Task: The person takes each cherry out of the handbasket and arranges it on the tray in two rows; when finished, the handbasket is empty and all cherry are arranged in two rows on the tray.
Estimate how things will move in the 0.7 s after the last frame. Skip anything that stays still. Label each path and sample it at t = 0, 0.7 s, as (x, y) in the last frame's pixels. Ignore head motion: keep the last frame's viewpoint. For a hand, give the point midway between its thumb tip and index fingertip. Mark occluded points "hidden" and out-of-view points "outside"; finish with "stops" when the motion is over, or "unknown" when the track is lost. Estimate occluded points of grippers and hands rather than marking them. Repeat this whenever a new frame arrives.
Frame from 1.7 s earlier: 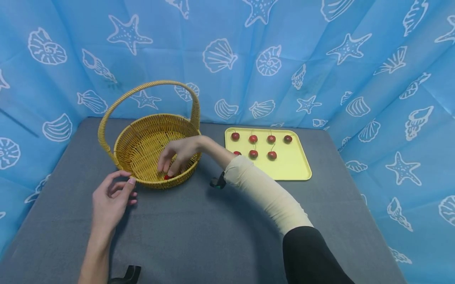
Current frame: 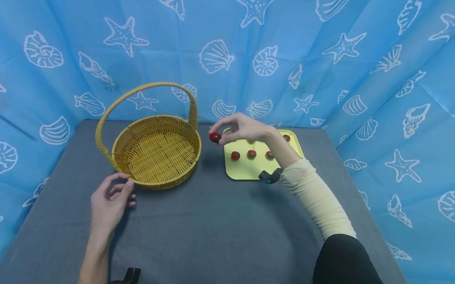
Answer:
red cherry: (215, 137) (271, 140)
right hand: (220, 139) (274, 141)

